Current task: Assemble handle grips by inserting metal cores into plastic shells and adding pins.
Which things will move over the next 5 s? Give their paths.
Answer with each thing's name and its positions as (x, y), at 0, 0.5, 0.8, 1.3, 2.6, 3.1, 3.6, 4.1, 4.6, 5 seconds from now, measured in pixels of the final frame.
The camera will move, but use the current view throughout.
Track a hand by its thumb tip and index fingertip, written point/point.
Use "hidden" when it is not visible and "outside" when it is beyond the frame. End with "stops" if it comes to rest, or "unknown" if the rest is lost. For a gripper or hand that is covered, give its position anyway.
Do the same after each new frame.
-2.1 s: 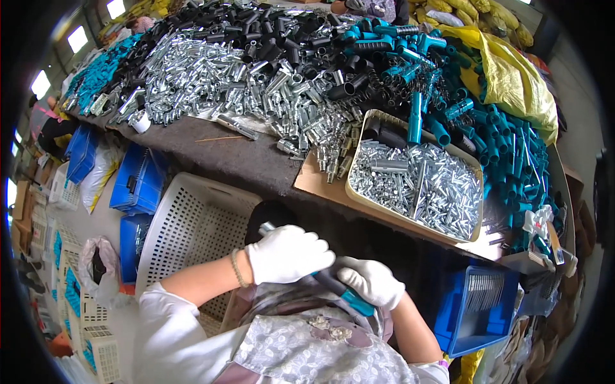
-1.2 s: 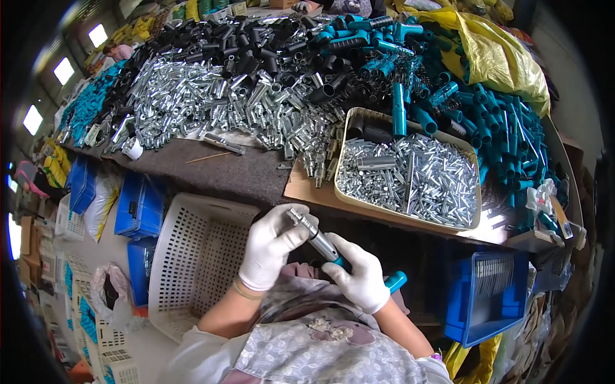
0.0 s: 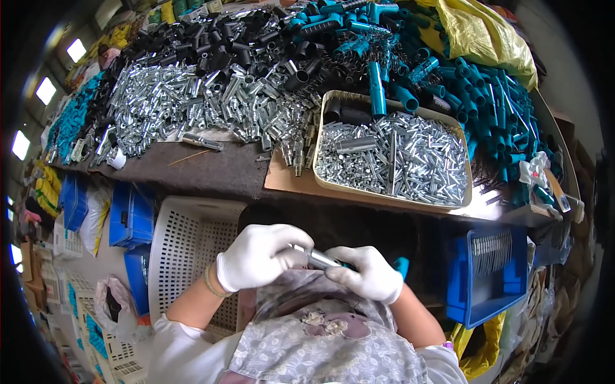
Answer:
teal and black pistol-grip handle: (354, 269) (355, 268) (349, 258) hidden hidden hidden (340, 271) (326, 268) hidden hidden
left hand: (304, 259)/(308, 248) (316, 259)/(311, 246) (331, 235)/(326, 223) (355, 249)/(363, 251) (362, 256)/(365, 263) (364, 289)/(365, 290) (338, 291)/(353, 247) (325, 285)/(325, 258) (331, 278)/(328, 260) (328, 274)/(327, 259)
right hand: (328, 275)/(325, 263) (331, 275)/(330, 271) (320, 258)/(324, 237) (331, 260)/(328, 254) (306, 288)/(293, 268) (329, 251)/(330, 242) (456, 204)/(444, 216) (333, 232)/(336, 230) (326, 221)/(328, 219) (325, 219)/(326, 217)

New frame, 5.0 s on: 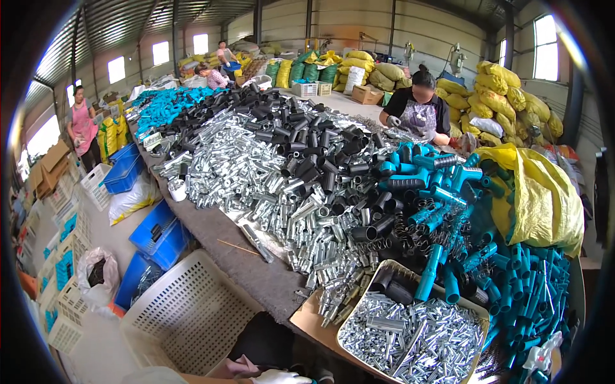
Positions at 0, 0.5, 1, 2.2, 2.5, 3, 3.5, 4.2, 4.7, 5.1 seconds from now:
teal and black pistol-grip handle: hidden hidden hidden (234, 345) (233, 351) (242, 345) (219, 344) stops
slotted metal core tube: (385, 324) (385, 324) (385, 324) (385, 324) (385, 324) (385, 324) (385, 324) (377, 368) (298, 364) (285, 356)
left hand: outside (316, 383)/(315, 374) (316, 381)/(317, 373) (230, 333)/(231, 333) (226, 334)/(229, 338) (236, 358)/(232, 359) (239, 325)/(237, 327) (304, 197)/(298, 182) (361, 177)/(361, 172) (372, 158)/(370, 157)
right hand: (329, 347)/(332, 345) (323, 350)/(326, 347) (327, 356)/(330, 351) (366, 380)/(361, 371) (364, 381)/(359, 373) (348, 379)/(344, 374) (353, 369)/(348, 361) (370, 369)/(381, 360) (296, 362)/(298, 358) (287, 362)/(282, 355)

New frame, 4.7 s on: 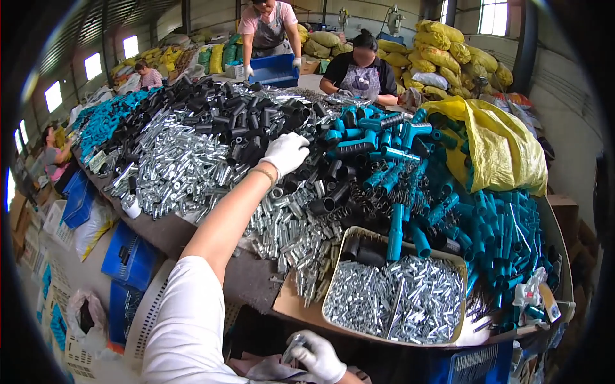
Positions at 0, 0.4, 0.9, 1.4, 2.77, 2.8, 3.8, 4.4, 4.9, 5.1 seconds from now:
slotted metal core tube: (293, 349) (279, 345) (261, 339) (244, 333) (274, 326) (280, 330) (331, 357) (325, 372) (312, 365) (298, 365)
small metal plunger: hidden hidden hidden hidden hidden hidden (289, 200) (317, 355) (305, 363) (300, 367)
bunch of metal tubes and black sleeves: hidden hidden (311, 147) (302, 170) (268, 225) stops
left hand: (305, 150)/(305, 145) (314, 129)/(312, 128) (319, 133)/(312, 131) (315, 159)/(312, 156) (201, 238)/(209, 225) (202, 237)/(211, 224) (272, 199)/(276, 194) (313, 381)/(321, 341) (316, 375)/(316, 357) (304, 379)/(295, 362)
right hand: (291, 348)/(291, 343) (283, 348)/(276, 343) (278, 342)/(267, 342) (245, 332)/(227, 326) (285, 315)/(265, 312) (290, 319)/(268, 317) (323, 367)/(325, 349) (336, 381)/(313, 365) (381, 269)/(378, 245) (371, 264)/(376, 247)

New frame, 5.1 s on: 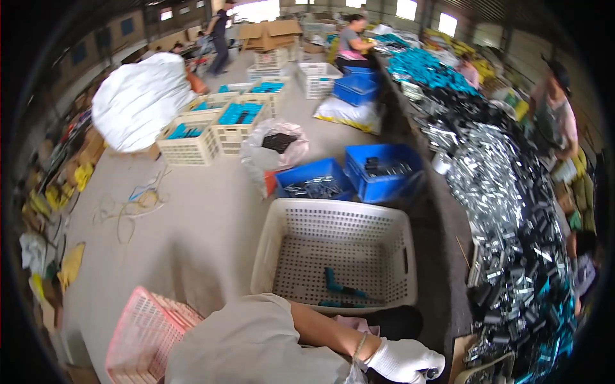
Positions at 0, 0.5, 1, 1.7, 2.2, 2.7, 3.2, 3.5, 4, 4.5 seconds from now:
slotted metal core tube: (438, 380) (452, 356) outside outside outside outside outside (418, 366) (414, 377) (405, 376)
small metal plunger: (445, 381) (447, 378) outside outside outside outside outside (433, 374) outside outside
black coil spring: hidden hidden outside outside outside outside outside (437, 376) outside outside
left hand: outside/(433, 375) (451, 354)/(472, 326) outside/(443, 377) outside outside outside outside (409, 376)/(427, 366) (403, 383)/(426, 377) (398, 383)/(415, 379)
right hand: (490, 378)/(500, 374) outside outside outside outside unknown

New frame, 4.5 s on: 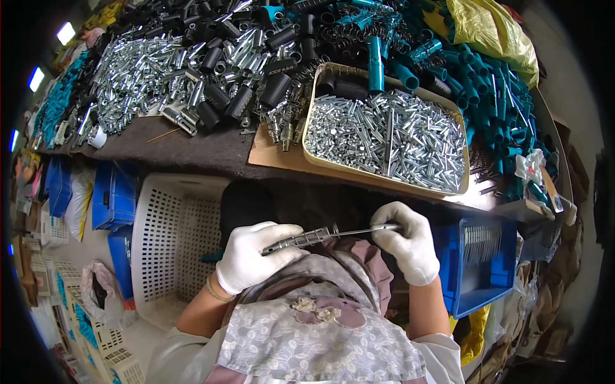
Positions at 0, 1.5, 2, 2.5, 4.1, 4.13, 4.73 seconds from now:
slotted metal core tube: (286, 245) (296, 238) (296, 241) (293, 226) hidden hidden hidden
small metal plunger: (318, 235) (324, 229) (323, 230) (320, 215) hidden hidden hidden
black coil spring: (325, 233) (326, 228) (326, 229) (322, 214) hidden hidden hidden
teal plastic shell: (375, 64) (375, 64) (380, 66) (376, 197) (326, 240) (332, 240) (316, 244)
small metal pin: hidden hidden hidden hidden (424, 186) (379, 190) hidden
left hand: (298, 253)/(296, 231) (301, 246)/(298, 229) (300, 250)/(297, 233) (298, 235)/(297, 216) (321, 259)/(327, 231) stops
right hand: (377, 235)/(375, 227) (392, 147)/(383, 140) (373, 58)/(390, 48) (394, 197)/(396, 173) (403, 178)/(403, 172) (389, 195)/(389, 189) (336, 248)/(336, 239)

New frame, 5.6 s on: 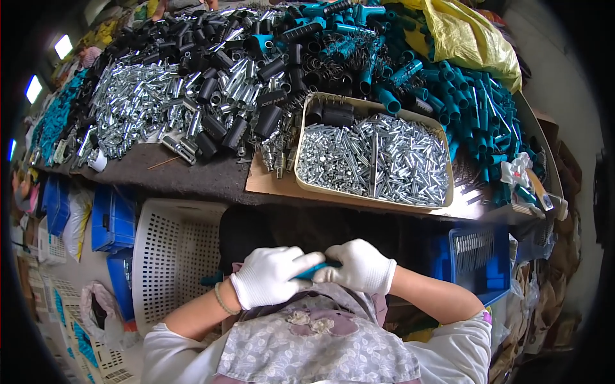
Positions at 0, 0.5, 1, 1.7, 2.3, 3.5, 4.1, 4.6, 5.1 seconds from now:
teal plastic shell: (315, 270) (306, 255) (305, 248) (295, 255) (296, 260) (302, 235) (294, 231) (294, 219) (284, 198)
left hand: (308, 284)/(318, 259) (304, 273)/(300, 246) (301, 267)/(298, 238) (296, 265)/(300, 215) (301, 273)/(297, 222) (296, 258)/(289, 229) (288, 254)/(282, 227) (286, 241)/(286, 219) (273, 211)/(283, 195)
right hand: (312, 280)/(330, 267) (318, 157)/(320, 152) (338, 159)/(340, 157) (306, 258)/(304, 244) (314, 270)/(304, 249) (321, 166)/(326, 161) (325, 168)/(331, 164) (335, 162)/(335, 159) (317, 176)/(319, 171)

